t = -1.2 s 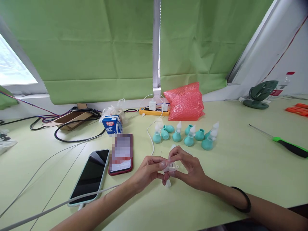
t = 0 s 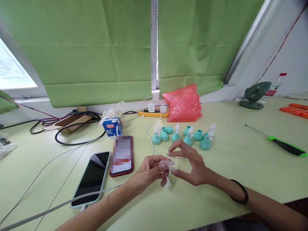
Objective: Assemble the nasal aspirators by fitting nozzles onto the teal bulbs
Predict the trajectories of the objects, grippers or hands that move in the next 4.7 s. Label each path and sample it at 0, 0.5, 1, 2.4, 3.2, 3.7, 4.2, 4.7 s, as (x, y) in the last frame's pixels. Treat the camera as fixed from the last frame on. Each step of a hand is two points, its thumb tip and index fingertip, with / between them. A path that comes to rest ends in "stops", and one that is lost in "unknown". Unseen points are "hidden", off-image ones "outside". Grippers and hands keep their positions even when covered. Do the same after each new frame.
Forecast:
teal bulb: (168, 130) (168, 130) (166, 127) (176, 159) (176, 166) (175, 168) (186, 147) (186, 151)
clear plastic nozzle connector: (167, 165) (164, 158) (162, 158) (160, 158) (164, 167) (164, 171) (177, 141) (174, 148)
left hand: (168, 164)/(174, 166) (165, 159)/(169, 157) (162, 161)/(166, 157) (162, 158)/(164, 155) (167, 169)/(169, 165) (168, 174)/(173, 172) (162, 161)/(166, 153) (172, 156)/(171, 153)
right hand: (174, 169)/(169, 155) (170, 132)/(170, 126) (164, 125)/(165, 123) (172, 164)/(171, 156) (167, 172)/(168, 169) (170, 181)/(170, 177) (177, 149)/(178, 145) (176, 153)/(177, 147)

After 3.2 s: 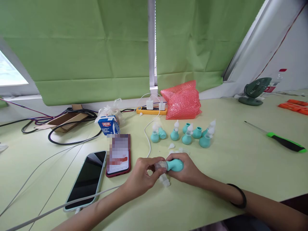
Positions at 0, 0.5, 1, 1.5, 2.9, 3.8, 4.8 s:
teal bulb: (175, 166) (174, 168) (185, 146) (186, 150) (177, 169) (181, 161) (180, 124)
clear plastic nozzle connector: (162, 166) (162, 170) (176, 139) (173, 146) (166, 169) (170, 158) (181, 118)
white cone nozzle tip: (171, 152) (171, 152) (171, 152) hidden (158, 168) (162, 156) (177, 127)
left hand: (166, 169)/(168, 165) (167, 174)/(171, 172) (160, 161)/(164, 152) (170, 155)/(170, 152) (160, 172)/(162, 172) (167, 158)/(166, 154) (170, 167)/(170, 162)
right hand: (166, 172)/(167, 168) (169, 182)/(168, 177) (176, 147)/(177, 143) (175, 152)/(176, 145) (167, 173)/(164, 166) (170, 163)/(166, 161) (181, 121)/(179, 118)

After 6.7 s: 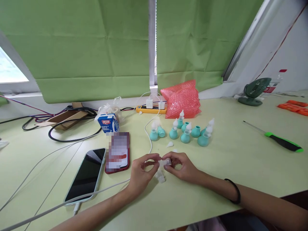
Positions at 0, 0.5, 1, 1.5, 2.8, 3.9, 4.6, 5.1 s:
clear plastic nozzle connector: (167, 162) (166, 164) (166, 164) (166, 165) (162, 169) stops
left hand: (159, 164)/(160, 158) (158, 165)/(160, 159) (158, 168)/(165, 164) (158, 168)/(166, 167) (166, 174)/(167, 164) (169, 177)/(167, 163) (164, 175)/(168, 162) (164, 175)/(168, 167)
right hand: (165, 167)/(162, 161) (165, 168)/(162, 162) (165, 168)/(162, 163) (165, 170)/(162, 164) (169, 172)/(167, 167) (168, 173)/(171, 171) (168, 172)/(170, 169) (168, 177)/(167, 169)

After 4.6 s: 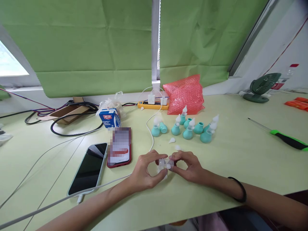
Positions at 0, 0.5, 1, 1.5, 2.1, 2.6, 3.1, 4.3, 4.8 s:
teal bulb: (199, 129) (199, 129) (199, 129) (199, 129) (199, 129) (198, 128) (196, 143) (178, 158) (179, 157)
clear plastic nozzle connector: (166, 164) (165, 164) (166, 165) (166, 166) (174, 182) (165, 165) (158, 156) (168, 161) (165, 157)
left hand: (167, 171)/(171, 157) (167, 170)/(171, 162) (167, 171)/(171, 164) (166, 173)/(171, 166) (176, 192)/(177, 176) (164, 169)/(168, 163) (162, 160)/(161, 153) (166, 166)/(167, 159) (165, 158)/(165, 156)
right hand: (170, 168)/(173, 164) (171, 172)/(170, 164) (171, 172)/(170, 164) (172, 172)/(176, 168) (200, 117)/(200, 107) (199, 128)/(196, 125) (205, 147)/(198, 141) (176, 162)/(172, 153) (176, 160)/(174, 154)

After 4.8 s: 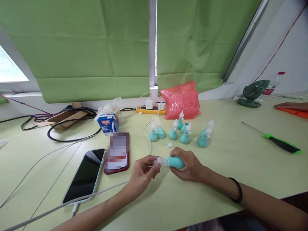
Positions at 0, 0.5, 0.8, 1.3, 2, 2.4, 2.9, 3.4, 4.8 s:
teal bulb: (177, 162) (175, 166) (176, 166) (177, 170) (181, 152) (184, 146) (186, 148) (185, 157) (180, 167)
clear plastic nozzle connector: (163, 162) (162, 164) (163, 166) (166, 171) (172, 143) (177, 137) (181, 134) (179, 145) (168, 153)
white cone nozzle tip: (175, 152) (175, 152) (175, 152) (175, 152) (175, 152) (175, 152) (175, 152) (163, 144) (161, 147)
left hand: (162, 163)/(162, 162) (163, 168)/(163, 163) (163, 171)/(167, 165) (163, 177)/(172, 170) (155, 154)/(159, 150) (157, 150)/(158, 150) (171, 153)/(172, 149) (166, 146)/(166, 143) (164, 150)/(168, 155)
right hand: (174, 166)/(171, 159) (174, 164)/(169, 162) (174, 170)/(170, 168) (176, 181)/(174, 176) (179, 144)/(174, 150) (181, 138)/(178, 144) (185, 139)/(179, 139) (181, 152)/(178, 152) (172, 154)/(171, 163)

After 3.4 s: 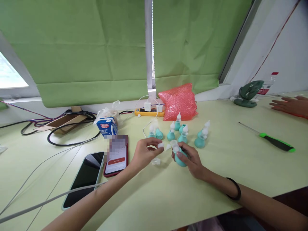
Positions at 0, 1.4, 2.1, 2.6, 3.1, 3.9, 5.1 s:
teal bulb: (181, 158) (177, 168) (176, 167) (175, 167) (178, 163) hidden (190, 129)
teal bulb: (182, 130) (182, 130) (182, 130) (182, 130) (182, 130) (182, 130) (186, 109)
clear plastic nozzle connector: (175, 146) (165, 155) (163, 155) (164, 153) (170, 150) hidden (193, 123)
white cone nozzle tip: (161, 146) (158, 149) (158, 150) (159, 147) (165, 144) hidden (194, 119)
left hand: (163, 148)/(163, 145) (161, 152)/(165, 156) (158, 149)/(164, 157) (159, 148)/(164, 159) (160, 146)/(168, 151) (159, 168)/(162, 163) (153, 166)/(159, 164)
right hand: (177, 153)/(174, 153) (168, 155)/(169, 164) (168, 153)/(165, 164) (169, 152)/(165, 162) (173, 152)/(169, 154) unknown

